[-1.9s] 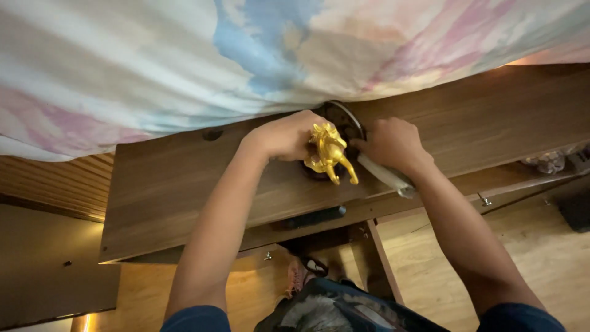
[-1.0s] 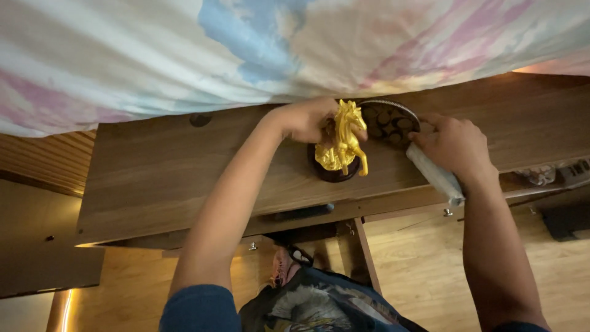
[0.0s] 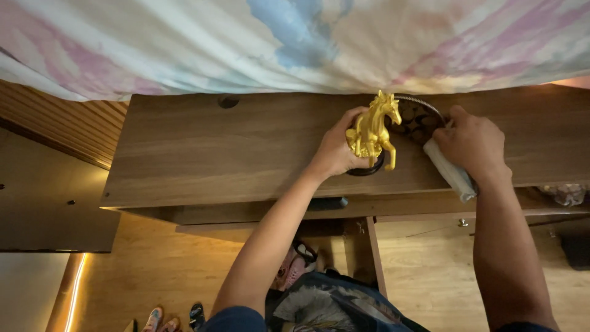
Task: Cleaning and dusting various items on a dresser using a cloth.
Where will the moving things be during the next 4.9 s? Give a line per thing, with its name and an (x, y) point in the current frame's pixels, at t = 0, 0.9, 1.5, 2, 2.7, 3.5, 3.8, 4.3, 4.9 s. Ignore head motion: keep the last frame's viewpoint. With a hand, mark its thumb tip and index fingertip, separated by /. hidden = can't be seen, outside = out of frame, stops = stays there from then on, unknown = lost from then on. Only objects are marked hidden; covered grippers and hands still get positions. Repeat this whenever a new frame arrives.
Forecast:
brown patterned zipper pouch: (418, 118) (402, 227) (215, 241) (72, 305) (27, 295) outside outside outside outside
white ribbed cloth: (450, 171) (487, 266) (279, 275) (147, 315) (49, 286) (10, 188) (5, 214) outside outside
left hand: (377, 161)/(368, 110) (361, 244)/(356, 193) (183, 266)/(208, 228) (56, 303)/(86, 286) (7, 295)/(34, 275) outside outside outside outside
right hand: (438, 132)/(449, 123) (448, 224)/(443, 210) (258, 241)/(257, 222) (123, 289)/(119, 283) (37, 266)/(36, 262) (2, 175)/(3, 174) outside/(1, 193) outside outside

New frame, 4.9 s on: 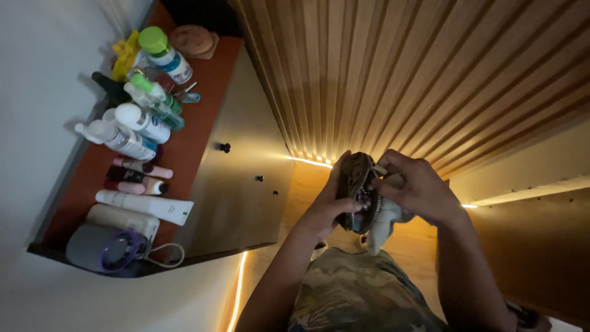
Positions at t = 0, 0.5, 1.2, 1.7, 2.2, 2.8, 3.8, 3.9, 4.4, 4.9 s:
brown patterned zipper pouch: (357, 192) (357, 186) (327, 180) (301, 166) (329, 146) (342, 172) (314, 175) (316, 175) (337, 196) (322, 194)
white ribbed cloth: (384, 217) (383, 202) (389, 186) (396, 179) (334, 171) (354, 111) (351, 186) (345, 194) (334, 169) (387, 134)
left hand: (356, 208)/(351, 152) (359, 199)/(348, 152) (304, 154)/(329, 160) (321, 173)/(277, 158) (332, 169)/(316, 154) (352, 187)/(323, 159) (284, 162)/(310, 143) (287, 164)/(310, 146) (311, 174)/(335, 163) (291, 180)/(328, 157)
right hand: (374, 184)/(382, 176) (376, 164)/(377, 163) (354, 211)/(358, 214) (419, 140)/(405, 143) (356, 193)/(350, 172) (362, 113)/(353, 106) (357, 192)/(356, 167) (344, 208)/(344, 177) (346, 180)/(336, 173) (383, 119)/(380, 114)

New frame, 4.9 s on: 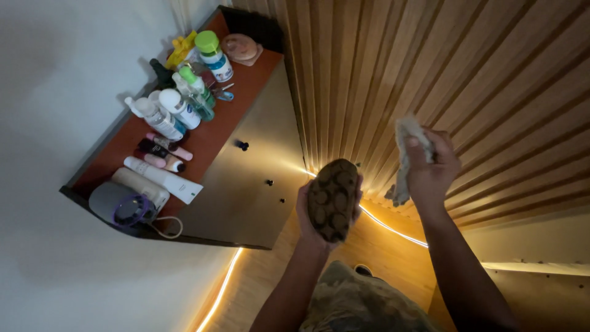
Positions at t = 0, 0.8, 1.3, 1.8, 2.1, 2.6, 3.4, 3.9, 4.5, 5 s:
brown patterned zipper pouch: (333, 200) (346, 188) (316, 183) (293, 175) (237, 149) (219, 133) (211, 134) (215, 127) (219, 136) (219, 136)
white ribbed cloth: (408, 157) (336, 220) (330, 246) (322, 225) (311, 181) (231, 136) (224, 140) (229, 149) (253, 144) (323, 172)
left hand: (307, 180)/(346, 166) (333, 182)/(357, 184) (290, 178)/(314, 168) (286, 189)/(268, 172) (217, 163)/(189, 148) (186, 134)/(170, 122) (181, 131)/(159, 119) (198, 135)/(162, 117) (209, 146)/(196, 137) (276, 190)/(277, 186)
right hand: (408, 142)/(406, 137) (340, 238)/(346, 217) (338, 251)/(341, 249) (322, 228)/(319, 208) (295, 169)/(291, 155) (224, 131)/(211, 103) (215, 142)/(211, 106) (221, 148)/(225, 113) (246, 141)/(246, 128) (321, 160)/(307, 165)

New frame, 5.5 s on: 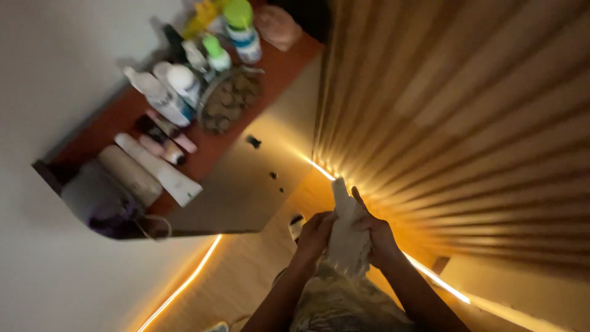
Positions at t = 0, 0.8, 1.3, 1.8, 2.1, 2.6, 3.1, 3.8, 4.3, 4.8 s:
white ribbed cloth: (348, 231) (357, 269) (317, 300) (328, 320) outside outside outside outside outside outside
left hand: (330, 216)/(332, 212) (359, 291)/(362, 280) (274, 222)/(275, 220) (279, 240)/(282, 232) (295, 247)/(297, 243) outside/(350, 331) outside outside outside outside
right hand: (360, 221)/(348, 201) (395, 266)/(365, 250) (355, 307)/(333, 284) (367, 331)/(342, 300) outside outside outside outside outside outside

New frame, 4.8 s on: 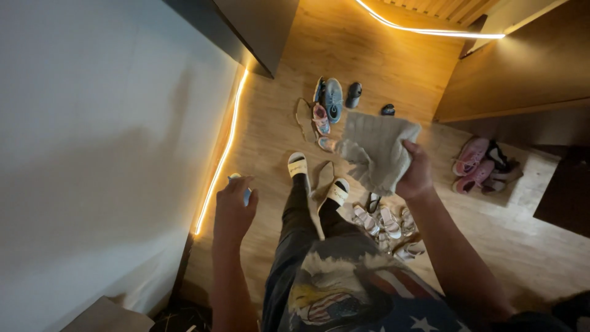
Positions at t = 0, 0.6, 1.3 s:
white ribbed cloth: (378, 152) (401, 149) (405, 185)
left hand: (255, 189)/(250, 176) (279, 153)/(277, 137) (280, 143)/(282, 132)
right hand: (407, 141)/(382, 133) (429, 147)/(409, 132) (433, 190)/(423, 171)

